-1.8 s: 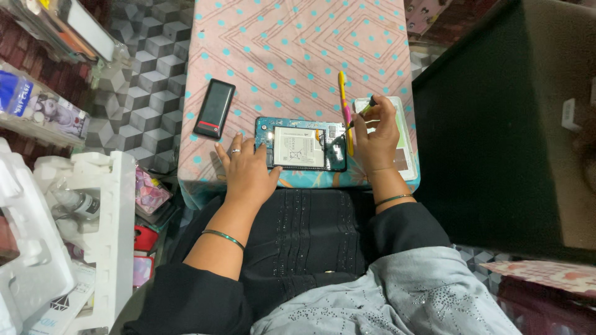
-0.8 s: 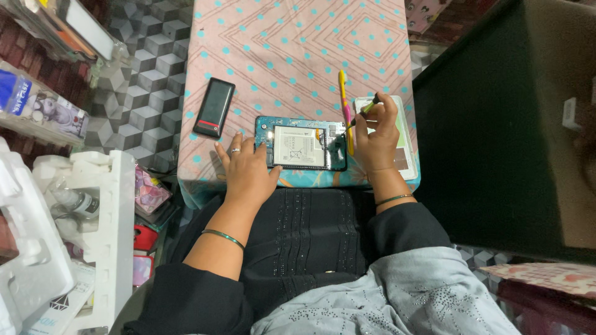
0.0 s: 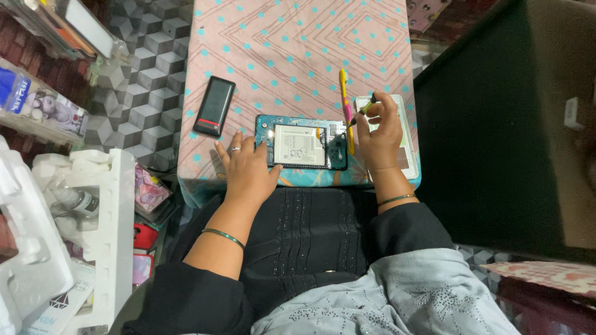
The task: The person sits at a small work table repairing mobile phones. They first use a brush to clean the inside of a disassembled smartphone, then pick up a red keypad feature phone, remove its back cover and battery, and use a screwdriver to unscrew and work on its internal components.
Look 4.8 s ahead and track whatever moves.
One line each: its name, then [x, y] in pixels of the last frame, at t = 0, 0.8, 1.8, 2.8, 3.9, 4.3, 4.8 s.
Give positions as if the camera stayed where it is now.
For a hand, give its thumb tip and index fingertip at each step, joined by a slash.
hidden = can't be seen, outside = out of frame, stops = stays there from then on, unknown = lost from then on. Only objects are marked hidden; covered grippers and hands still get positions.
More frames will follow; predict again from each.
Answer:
right hand: [359, 115]/[377, 94] [357, 116]/[380, 93] [356, 118]/[374, 95] [355, 117]/[372, 92] [356, 117]/[373, 91] [355, 117]/[375, 90] [347, 115]/[361, 94]

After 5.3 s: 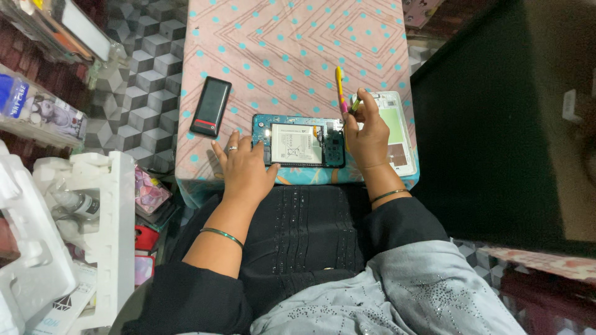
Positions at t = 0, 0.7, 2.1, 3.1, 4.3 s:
green and black screwdriver: [355, 106] [383, 122] [347, 121] [355, 133] [333, 143]
tablet body with exposed battery: [299, 140] [299, 140] [299, 140] [299, 140] [292, 164]
white tablet back cover: [392, 133] [377, 127] [309, 149] [303, 135] [294, 137]
left hand: [276, 168]/[261, 146] [276, 167]/[260, 146] [258, 139]/[250, 117] [273, 150]/[260, 137] [262, 150]/[245, 140]
right hand: [348, 114]/[363, 89] [372, 128]/[382, 119] [340, 131]/[328, 127] [347, 142]/[352, 135] [326, 156]/[339, 143]

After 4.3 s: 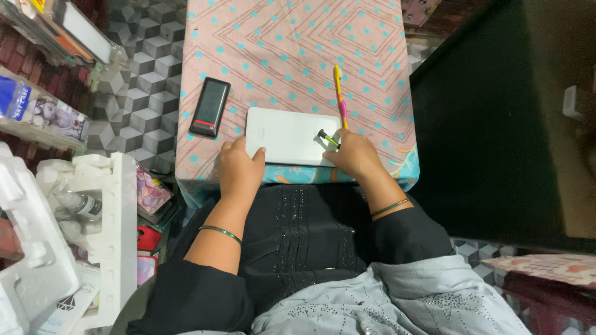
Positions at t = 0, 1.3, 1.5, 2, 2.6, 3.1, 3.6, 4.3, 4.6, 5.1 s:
green and black screwdriver: [333, 142] [321, 154] [316, 156] [320, 150] [355, 119] [408, 124] [395, 117] [384, 111] [349, 113] [351, 119]
tablet body with exposed battery: [292, 164] [279, 184] [275, 185] [272, 174] hidden hidden hidden hidden hidden hidden
white tablet back cover: [293, 137] [278, 153] [274, 155] [271, 143] [296, 104] [387, 85] [379, 83] [377, 82] [377, 82] [378, 88]
red feature phone body: [210, 107] [210, 107] [210, 107] [210, 107] [210, 107] [211, 106] [258, 116] [300, 139] [295, 138] [291, 141]
black phone back cover: [210, 107] [210, 107] [210, 107] [210, 107] [210, 107] [211, 106] [254, 115] [297, 137] [292, 137] [288, 139]
left hand: [262, 150]/[245, 140] [240, 168]/[223, 170] [235, 169]/[219, 174] [232, 147]/[236, 154] [243, 119]/[246, 124] [222, 130]/[204, 113] [255, 138]/[237, 130] [295, 159]/[298, 149] [290, 155]/[293, 151] [287, 147]/[293, 157]
right hand: [327, 156]/[339, 142] [313, 174]/[330, 143] [309, 176]/[325, 142] [306, 165]/[322, 131] [340, 120]/[340, 122] [401, 105]/[400, 108] [377, 115]/[380, 117] [373, 113]/[385, 90] [349, 118]/[351, 108] [355, 122]/[368, 98]

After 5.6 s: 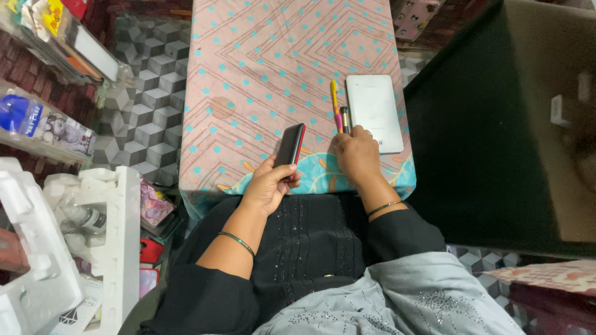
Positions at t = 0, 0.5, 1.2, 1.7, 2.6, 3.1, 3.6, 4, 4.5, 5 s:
red feature phone body: [292, 153] [292, 147] [302, 165] [269, 162] [291, 154] [296, 153] [286, 151] [278, 144] [279, 145] [283, 144]
black phone back cover: [289, 151] [297, 148] [303, 163] [271, 161] [293, 153] [300, 152] [302, 146] [307, 134] [311, 115] [311, 115]
left hand: [294, 164]/[292, 153] [298, 173]/[290, 139] [277, 155]/[297, 152] [273, 141]/[279, 148] [298, 163]/[291, 150] [300, 181]/[298, 150] [295, 171]/[299, 156] [274, 155]/[273, 136] [280, 156]/[264, 134] [295, 158]/[285, 141]
right hand: [338, 143]/[335, 138] [293, 166]/[300, 138] [312, 157]/[309, 138] [297, 171]/[292, 158] [304, 189]/[296, 143] [309, 190]/[302, 138] [316, 173]/[308, 135] [321, 153]/[320, 129] [316, 143]/[315, 121] [287, 168]/[293, 159]

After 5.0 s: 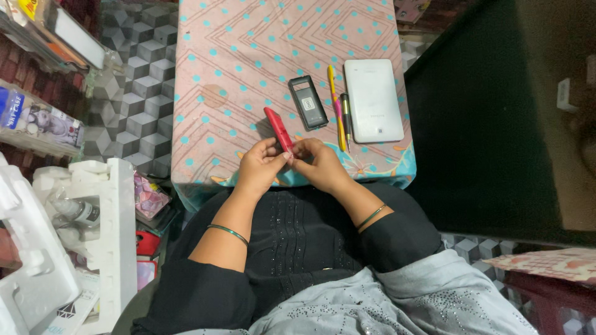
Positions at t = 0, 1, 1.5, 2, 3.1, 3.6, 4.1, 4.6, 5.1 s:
red feature phone body: [279, 133] [285, 130] [281, 132] [278, 139] [290, 146] [290, 150] [293, 144] [294, 139] [299, 140]
black phone front cover with keypad: hidden [279, 129] hidden hidden [284, 144] [285, 143] [286, 143] [288, 139] [291, 141]
left hand: [291, 147]/[281, 130] [289, 155]/[284, 128] [289, 161]/[278, 125] [287, 167]/[276, 128] [295, 161]/[279, 126] [292, 167]/[281, 125] [292, 156]/[279, 127] [299, 171]/[292, 140] [296, 169]/[286, 140]
right hand: [283, 158]/[290, 149] [286, 165]/[289, 153] [292, 166]/[290, 153] [290, 173]/[290, 160] [300, 174]/[291, 132] [300, 181]/[289, 134] [302, 170]/[293, 129] [299, 164]/[295, 129] [298, 164]/[296, 123]

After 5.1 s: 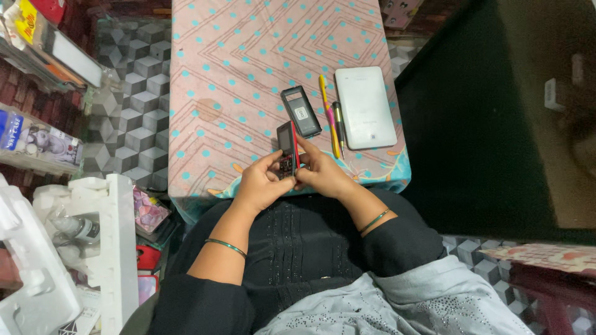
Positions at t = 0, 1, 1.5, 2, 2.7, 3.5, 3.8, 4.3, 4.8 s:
red feature phone body: [294, 149] [281, 141] [288, 141] [275, 142] [266, 141] [280, 147] stops
black phone front cover with keypad: [287, 150] [285, 139] [297, 142] [305, 150] [320, 131] [254, 108] [258, 111] [257, 113] [257, 120]
left hand: [293, 178]/[282, 149] [283, 160]/[281, 139] [287, 170]/[285, 148] [273, 163]/[271, 145] [264, 153]/[256, 140] [290, 163]/[284, 155] [289, 163]/[283, 154] [287, 159]/[280, 150] [261, 142]/[268, 133]
right hand: [295, 173]/[291, 132] [297, 161]/[289, 146] [288, 162]/[299, 131] [304, 169]/[310, 124] [319, 139]/[325, 122] [261, 102]/[261, 86] [279, 102]/[267, 85] [272, 124]/[252, 96] [266, 141]/[268, 102]

